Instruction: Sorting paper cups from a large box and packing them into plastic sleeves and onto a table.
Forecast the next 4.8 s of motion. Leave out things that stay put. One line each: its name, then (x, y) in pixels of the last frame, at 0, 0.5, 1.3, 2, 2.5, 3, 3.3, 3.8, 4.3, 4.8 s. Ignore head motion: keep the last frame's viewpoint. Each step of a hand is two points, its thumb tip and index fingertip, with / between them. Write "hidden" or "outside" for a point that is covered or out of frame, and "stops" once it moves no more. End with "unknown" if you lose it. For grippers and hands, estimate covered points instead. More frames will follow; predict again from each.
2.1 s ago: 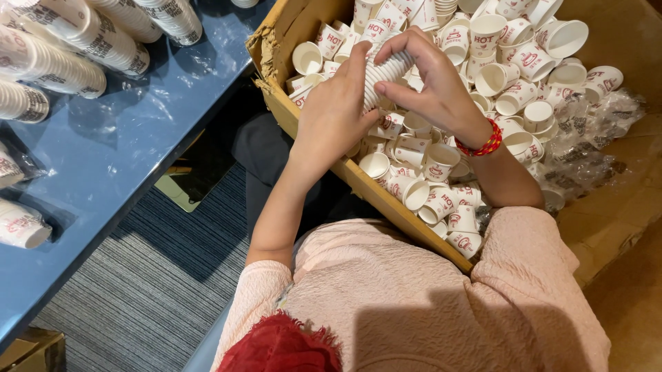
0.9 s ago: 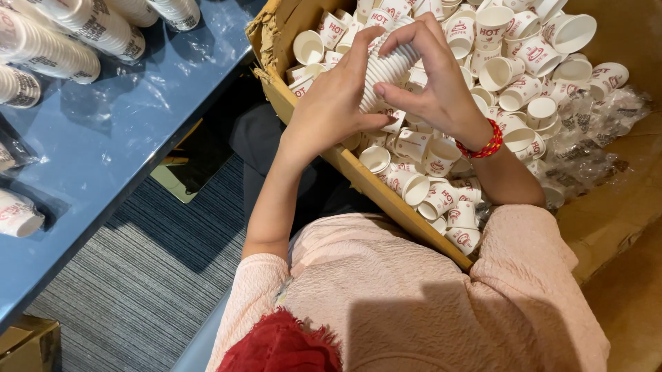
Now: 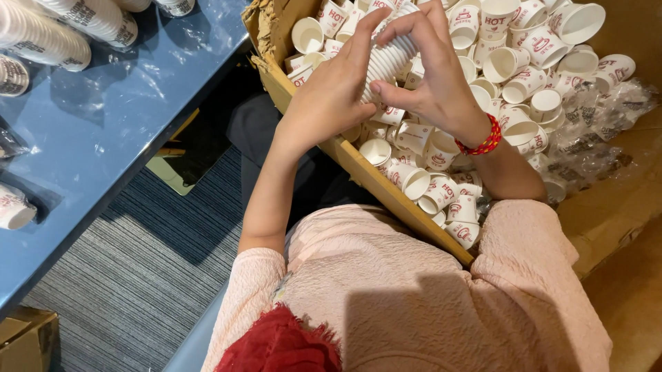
tall stack of white paper cups: (387, 56) (387, 53) (388, 53) (388, 54) (388, 61) (387, 60) (381, 62) (367, 40) (263, 113) (213, 113)
left hand: (371, 104)/(381, 10) (367, 98)/(378, 1) (368, 99)/(378, 1) (367, 103)/(380, 6) (367, 123)/(380, 27) (361, 109)/(375, 24) (378, 105)/(372, 18) (369, 66)/(359, 25) (242, 159)/(239, 70) (172, 152)/(172, 77)
right hand: (375, 88)/(390, 46) (372, 88)/(388, 44) (367, 95)/(388, 46) (371, 93)/(388, 45) (370, 96)/(389, 36) (362, 103)/(388, 42) (366, 93)/(387, 26) (402, 53)/(390, 4) (346, 153)/(316, 84) (300, 152)/(266, 84)

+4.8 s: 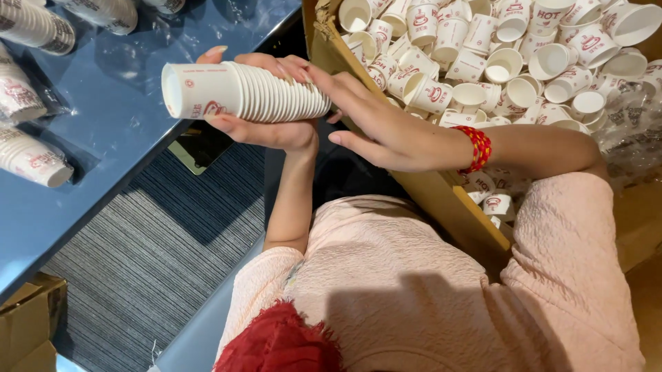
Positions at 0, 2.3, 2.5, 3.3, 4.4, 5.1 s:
tall stack of white paper cups: (248, 92) (100, 72) stops
clear printed plastic sleeve: hidden hidden hidden (122, 180) (180, 212) (194, 194)
left hand: (210, 127)/(217, 50) (206, 162)/(162, 165) (210, 178)/(169, 147) (127, 189)/(148, 170) (141, 188)/(144, 191) (156, 166)/(174, 155)

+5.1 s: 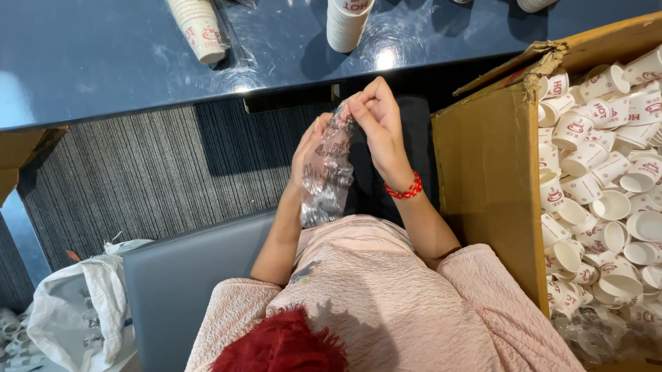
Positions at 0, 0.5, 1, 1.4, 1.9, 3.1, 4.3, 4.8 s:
tall stack of white paper cups: (348, 21) (348, 21) (348, 21) (348, 21) (348, 21) (326, 39) (363, 153) (356, 217)
clear printed plastic sleeve: (329, 165) (317, 156) (354, 173) (365, 183) (446, 41) (325, 28) (364, 164) (361, 216)
left hand: (316, 120)/(334, 122) (318, 102)/(332, 103) (320, 132)/(313, 128) (326, 154)/(338, 124) (287, 20)/(306, 26) (291, 31)/(290, 41) (355, 88)/(350, 92) (357, 114)/(347, 117)
right hand: (350, 104)/(357, 107) (346, 97)/(347, 106) (334, 91)/(337, 97) (352, 80)/(354, 83) (405, 38)/(437, 9) (356, 18)/(351, 17) (387, 94)/(375, 106) (382, 150)/(367, 161)

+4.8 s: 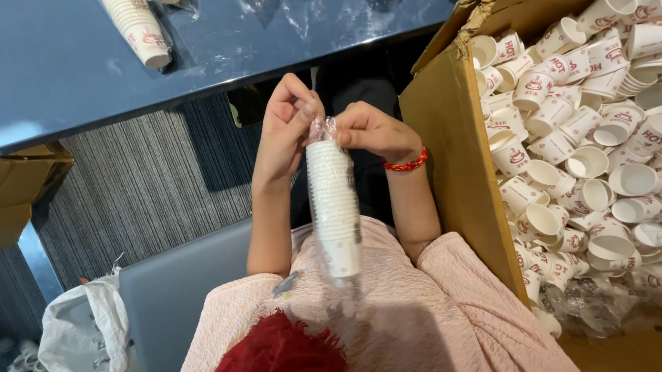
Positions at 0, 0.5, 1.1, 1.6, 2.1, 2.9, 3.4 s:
tall stack of white paper cups: (334, 207) (303, 108) (265, 148) (234, 153) (219, 163) (303, 148) outside
clear printed plastic sleeve: (335, 205) (296, 109) (266, 147) (234, 151) (211, 163) (307, 151) outside
left hand: (313, 101)/(306, 106) (263, 100)/(255, 90) (287, 148)/(241, 134) (242, 152)/(232, 139) (155, 176)/(170, 154) (294, 118)/(303, 92) (282, 103)/(258, 73)
right hand: (344, 134)/(334, 148) (288, 135)/(302, 127) (259, 177)/(262, 169) (253, 173)/(247, 147) (257, 190)/(260, 152) (287, 160)/(322, 145) (259, 16)/outside

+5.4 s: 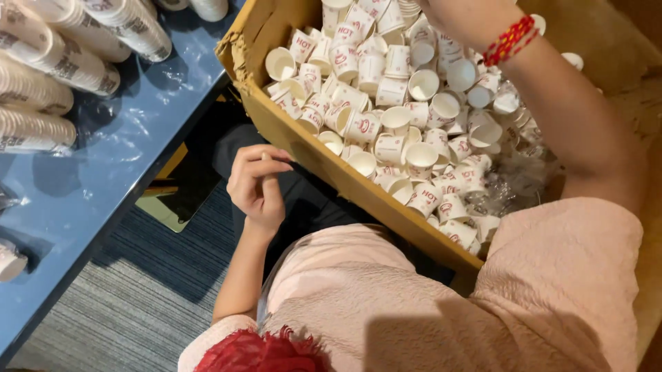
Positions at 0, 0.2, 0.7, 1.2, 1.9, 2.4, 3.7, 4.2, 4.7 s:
short stack of white paper cups: (408, 10) (407, 2) (401, 9) (387, 63) hidden hidden hidden hidden hidden
small bunch of nested paper cups: hidden hidden hidden hidden hidden hidden (310, 98) (334, 107) (331, 120)
left hand: (271, 159)/(284, 165) (301, 142)/(308, 139) (323, 167)/(317, 163) (340, 167)/(325, 128) (340, 135)/(337, 96) (338, 134)/(332, 93) (313, 112)/(301, 90) (340, 121)/(322, 102) (327, 137)/(324, 101)
right hand: (427, 8)/(426, 10) (422, 24)/(415, 23) (398, 39)/(407, 36) (395, 73)/(395, 66) (480, 31)/(495, 29) (472, 43)/(470, 33) unknown

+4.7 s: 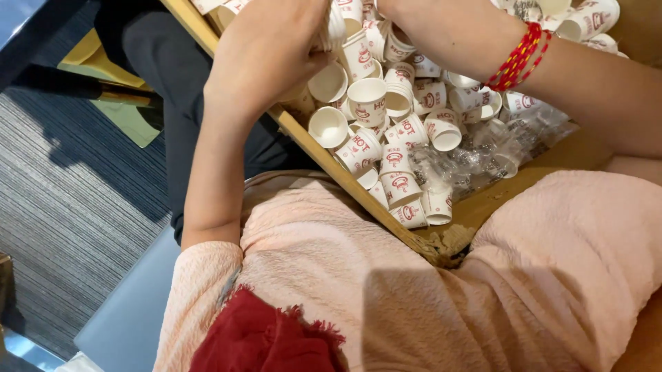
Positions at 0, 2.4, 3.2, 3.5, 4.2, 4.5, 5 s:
short stack of white paper cups: hidden hidden (398, 9) (405, 21) (417, 35) (411, 7) (356, 79)
small bunch of nested paper cups: (330, 28) hidden (317, 37) (323, 56) (323, 66) (315, 62) (364, 85)
right hand: (396, 19)/(387, 9) (384, 61)/(371, 46) (391, 5)/outside (394, 7)/(381, 7) (418, 39)/(398, 19) (404, 2)/outside (364, 87)/(343, 57)

